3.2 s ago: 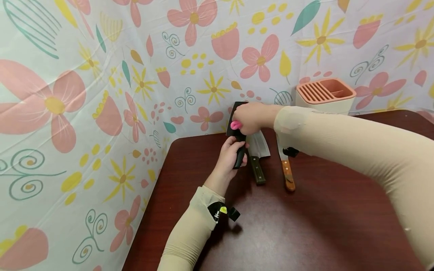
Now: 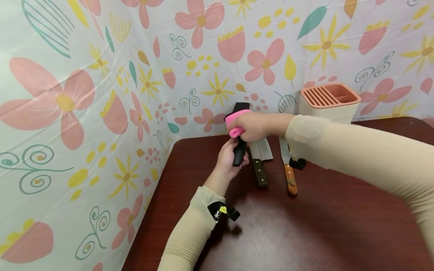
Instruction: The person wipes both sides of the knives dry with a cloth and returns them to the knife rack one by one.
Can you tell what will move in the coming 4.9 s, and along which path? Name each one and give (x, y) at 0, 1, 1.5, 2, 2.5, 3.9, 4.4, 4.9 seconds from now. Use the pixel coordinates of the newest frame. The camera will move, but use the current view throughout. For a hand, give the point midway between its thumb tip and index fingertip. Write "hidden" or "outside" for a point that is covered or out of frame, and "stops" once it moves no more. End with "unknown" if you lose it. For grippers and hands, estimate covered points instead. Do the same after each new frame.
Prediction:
black knife: (241, 132) (232, 130) (227, 128) (226, 130) (227, 131) (227, 129) (230, 128) (230, 132)
pink cloth: (238, 122) (236, 131) (233, 140) (233, 146) (234, 155) (238, 133) (235, 146) (236, 160)
left hand: (248, 138) (241, 139) (235, 138) (233, 139) (237, 138) (238, 135) (237, 138) (235, 140)
right hand: (244, 135) (243, 144) (240, 154) (243, 161) (246, 168) (240, 146) (241, 159) (243, 177)

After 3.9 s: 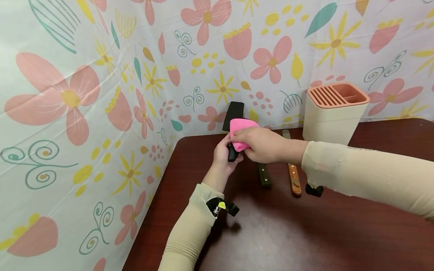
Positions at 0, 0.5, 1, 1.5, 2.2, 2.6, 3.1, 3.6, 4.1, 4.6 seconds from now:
black knife: (232, 128) (234, 127) (235, 131) (235, 132) (238, 135) (240, 136) (244, 137) (254, 139) (259, 134) (265, 128)
pink cloth: (243, 132) (240, 145) (241, 160) (269, 163) (343, 160) (367, 171) (373, 176) (375, 180) (379, 185) (379, 185)
left hand: (243, 134) (242, 138) (240, 139) (246, 139) (251, 142) (252, 145) (257, 146) (261, 146) (262, 142) (262, 125)
right hand: (245, 145) (245, 159) (248, 177) (279, 177) (351, 169) (369, 181) (371, 188) (366, 192) (373, 170) (370, 113)

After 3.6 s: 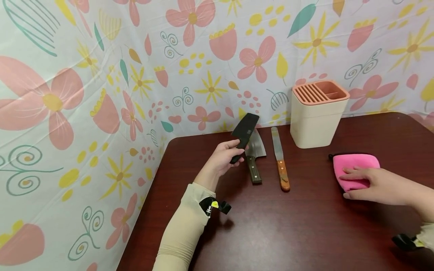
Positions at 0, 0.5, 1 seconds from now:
black knife: (243, 137) (247, 132) (252, 126)
left hand: (249, 144) (250, 140) (249, 123)
right hand: (348, 184) (354, 162) (349, 109)

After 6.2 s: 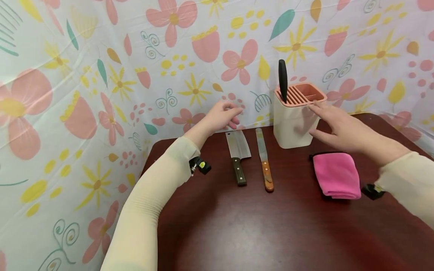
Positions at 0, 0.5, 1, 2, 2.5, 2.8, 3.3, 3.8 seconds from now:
pink cloth: (336, 175) (336, 175) (334, 174) (333, 168) (333, 165) (333, 161) (324, 129) (266, 69)
steel cleaver with dark wooden handle: (238, 153) (238, 153) (238, 153) (234, 153) (232, 148) (229, 147) (223, 139) (234, 125)
left hand: (249, 110) (234, 147) (241, 162) (239, 162) (238, 153) (235, 149) (229, 143) (241, 130)
right hand: (315, 120) (328, 173) (334, 185) (336, 175) (339, 172) (343, 166) (335, 132) (279, 75)

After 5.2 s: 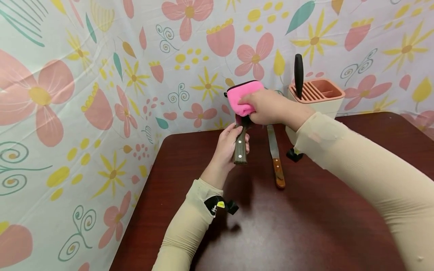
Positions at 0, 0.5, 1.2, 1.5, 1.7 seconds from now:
pink cloth: (245, 98) (244, 108) (245, 115) (249, 118) (252, 116)
right hand: (253, 107) (255, 121) (258, 127) (265, 127) (271, 117)

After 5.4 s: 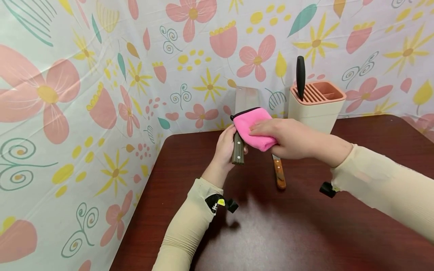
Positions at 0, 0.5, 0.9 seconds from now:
pink cloth: (255, 128) (261, 133) (280, 105)
right hand: (266, 139) (277, 138) (294, 103)

